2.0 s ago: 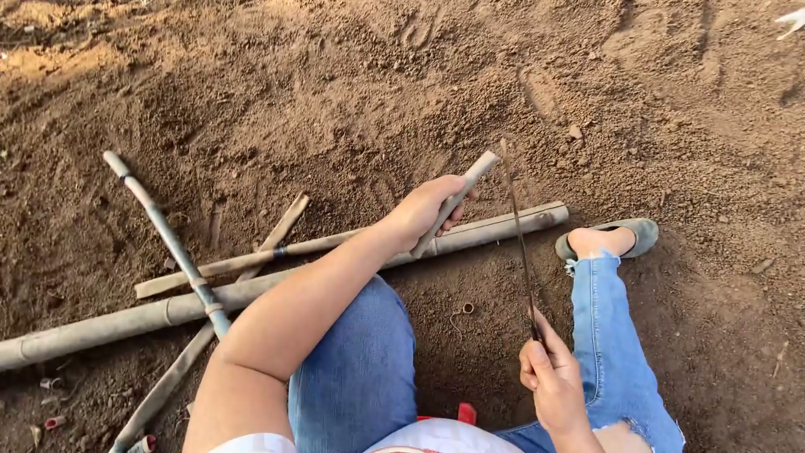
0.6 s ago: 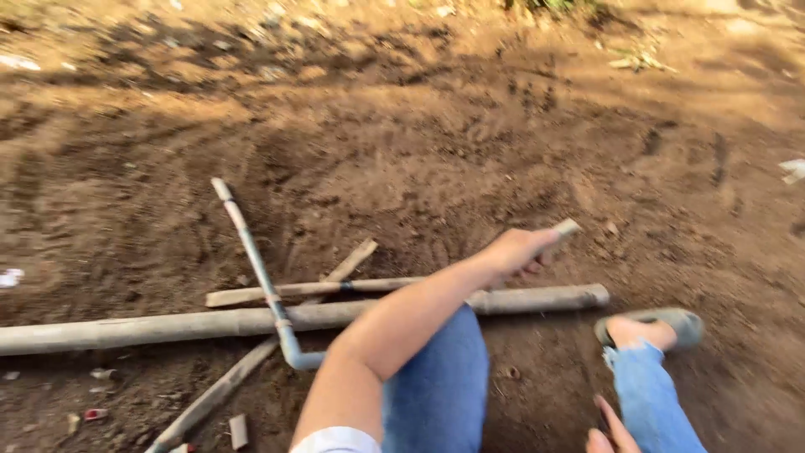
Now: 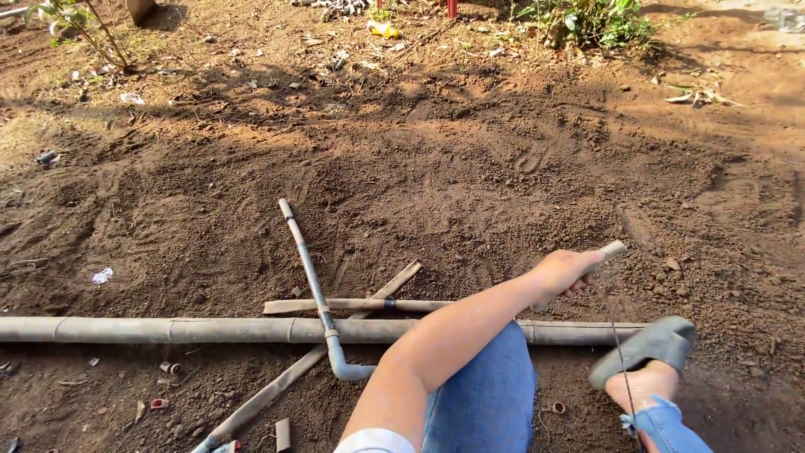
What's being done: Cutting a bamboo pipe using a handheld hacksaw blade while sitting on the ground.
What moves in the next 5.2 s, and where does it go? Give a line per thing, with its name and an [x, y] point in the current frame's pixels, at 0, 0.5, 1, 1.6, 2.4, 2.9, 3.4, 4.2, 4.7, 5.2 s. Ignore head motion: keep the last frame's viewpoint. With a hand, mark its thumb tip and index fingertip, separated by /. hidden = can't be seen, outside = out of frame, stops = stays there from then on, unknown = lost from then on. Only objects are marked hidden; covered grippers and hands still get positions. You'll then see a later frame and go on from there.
short grey pipe piece: [586, 264] [555, 256] [535, 255] [540, 266] [523, 281] [535, 275] [518, 280] [526, 291] [533, 279] [528, 270]
hacksaw blade with black handle: [624, 384] [616, 386] [602, 371] [605, 292] [563, 338] [563, 316] [547, 325] [562, 352] [576, 324] [557, 334]
left hand: [604, 254]/[590, 282] [560, 240]/[564, 247] [542, 239]/[547, 239] [550, 257]/[554, 273] [536, 289]/[525, 288] [541, 279]/[528, 284] [520, 289]/[514, 282] [538, 303]/[521, 298] [541, 279]/[531, 292] [536, 270]/[523, 286]

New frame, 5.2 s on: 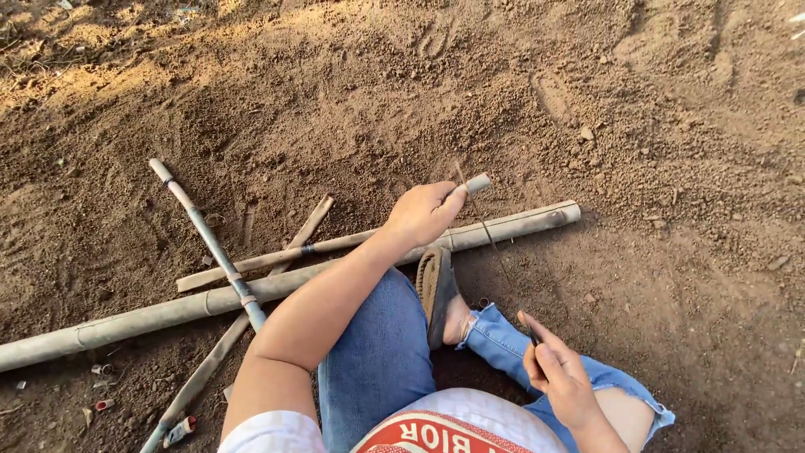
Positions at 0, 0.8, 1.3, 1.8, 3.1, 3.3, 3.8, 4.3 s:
short grey pipe piece: [453, 194] [455, 205] [468, 227] [476, 222] [472, 222] [478, 229] [470, 214] [478, 226]
left hand: [460, 193]/[450, 211] [461, 204]/[452, 215] [476, 227]/[462, 238] [485, 222]/[468, 234] [484, 219]/[466, 239] [488, 228]/[473, 238] [478, 212]/[461, 231] [493, 224]/[496, 228]
right hand: [540, 346]/[522, 317] [532, 328]/[518, 302] [526, 317]/[513, 294] [528, 315]/[517, 291] [528, 316]/[518, 289] [528, 309]/[518, 283] [526, 311]/[517, 286] [521, 311]/[511, 284]

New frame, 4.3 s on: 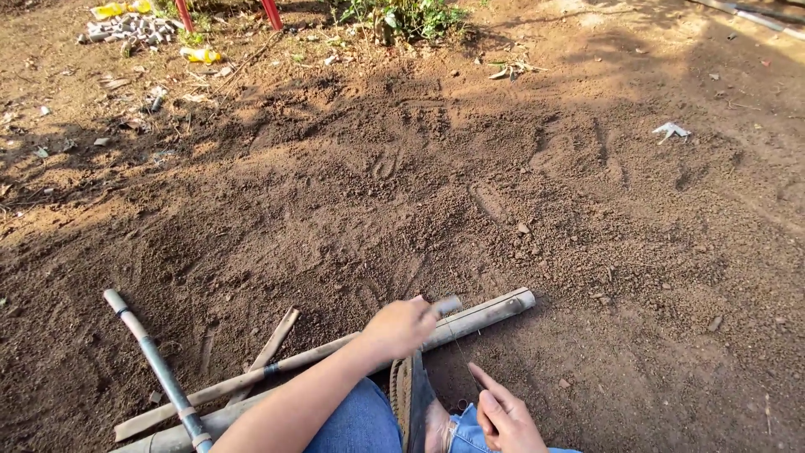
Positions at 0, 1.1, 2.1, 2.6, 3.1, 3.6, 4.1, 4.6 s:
short grey pipe piece: [430, 312] [422, 317] [417, 305] [422, 314] [433, 319] [424, 309] [431, 321] [442, 327]
left hand: [441, 308]/[447, 313] [428, 315]/[414, 330] [421, 303]/[411, 319] [424, 311]/[412, 330] [438, 321]/[424, 330] [429, 312]/[417, 319] [438, 320]/[422, 333] [447, 329]/[435, 334]

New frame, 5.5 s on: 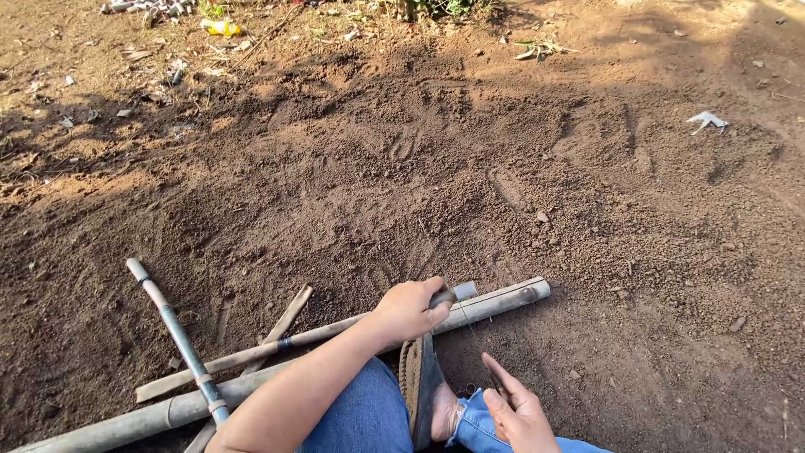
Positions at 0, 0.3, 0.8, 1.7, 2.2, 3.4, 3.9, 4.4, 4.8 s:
short grey pipe piece: [439, 301] [433, 286] [419, 253] [424, 265] [426, 270] [419, 266] [425, 271] stops
hacksaw blade with black handle: [467, 320] [508, 315] [513, 311] [488, 298] [501, 292] [463, 316] [465, 317] [465, 313] [478, 307]
left hand: [442, 306]/[441, 296] [438, 289]/[446, 277] [417, 255]/[434, 255] [426, 268]/[429, 276] [434, 277]/[428, 255] [421, 264]/[415, 276] [427, 270]/[422, 282] [433, 273]/[423, 279] [432, 271]/[421, 272]
right hand: [488, 394]/[485, 358] [526, 396]/[524, 358] [534, 410]/[520, 380] [525, 399]/[522, 359] [529, 398]/[529, 361] [507, 413]/[497, 381] [508, 410]/[500, 378] [506, 405]/[499, 374] [513, 404]/[502, 371]

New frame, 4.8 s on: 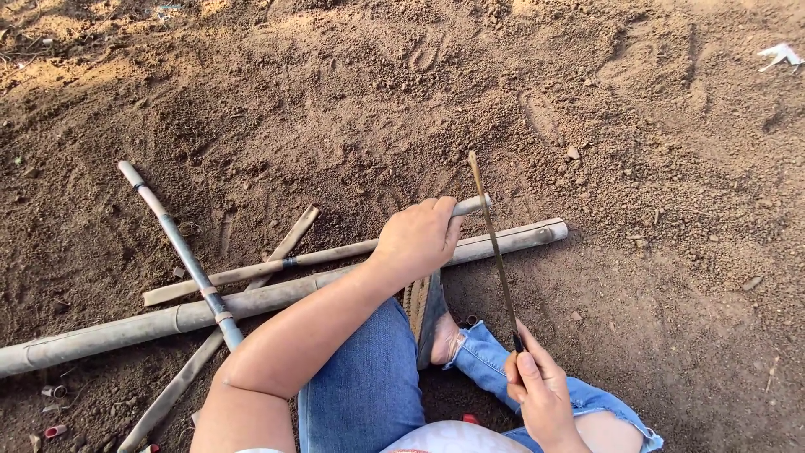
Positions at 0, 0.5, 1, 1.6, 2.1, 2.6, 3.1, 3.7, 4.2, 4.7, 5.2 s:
short grey pipe piece: [453, 211] [451, 208] [453, 205] [454, 213] [442, 218] [468, 169] [469, 152] [449, 151] [432, 148] [438, 181] [442, 184]
hacksaw blade with black handle: [498, 257] [485, 256] [480, 250] [499, 261] [646, 299] [525, 247] [515, 196] [479, 210] [464, 206] [458, 218] [462, 209]
left hand: [457, 216]/[444, 215] [453, 211]/[440, 215] [453, 211]/[439, 213] [459, 217]/[442, 220] [450, 225]/[435, 221] [478, 175]/[464, 178] [472, 151]/[462, 158] [453, 153]/[444, 155] [437, 147]/[428, 161] [444, 186]/[429, 194] [445, 188]/[433, 192]
right hand: [521, 357]/[514, 323] [517, 358]/[506, 325] [510, 344]/[501, 312] [524, 362]/[513, 330] [614, 407]/[576, 379] [542, 332]/[527, 317] [520, 278]/[518, 255] [506, 308]/[505, 277] [493, 299]/[487, 270] [487, 295]/[480, 272] [485, 291]/[483, 263]

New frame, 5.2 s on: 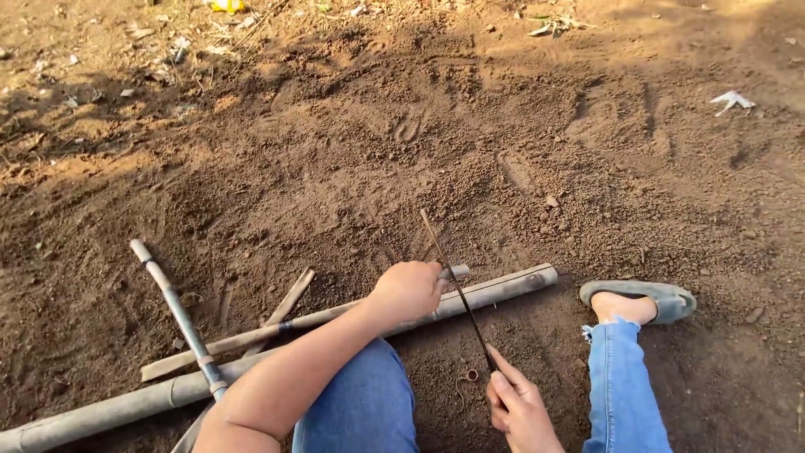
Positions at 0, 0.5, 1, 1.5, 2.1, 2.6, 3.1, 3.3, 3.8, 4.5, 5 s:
short grey pipe piece: [438, 276] [430, 262] [428, 266] [444, 284] [440, 279] [452, 289] [441, 276] [449, 290] [445, 283] [449, 292] [437, 276]
hacksaw blade with black handle: [460, 294] [453, 293] [452, 291] [459, 289] [456, 287] [462, 276] [459, 287] [460, 281] [458, 286] [459, 283] [454, 290]
left hand: [440, 280]/[430, 283] [433, 265]/[422, 277] [430, 268]/[422, 274] [446, 286]/[436, 284] [443, 287]/[431, 288] [455, 298]/[444, 289] [441, 281]/[429, 285] [449, 298]/[435, 294] [448, 289]/[430, 296] [451, 301]/[441, 295] [443, 281]/[429, 290]
right hand: [493, 379]/[488, 347] [482, 381]/[478, 347] [482, 379]/[478, 347] [486, 374]/[482, 343] [484, 378]/[479, 344] [491, 364]/[485, 331] [483, 374]/[480, 341] [487, 367]/[482, 337] [483, 372]/[480, 339] [482, 370]/[478, 339] [481, 378]/[475, 348]

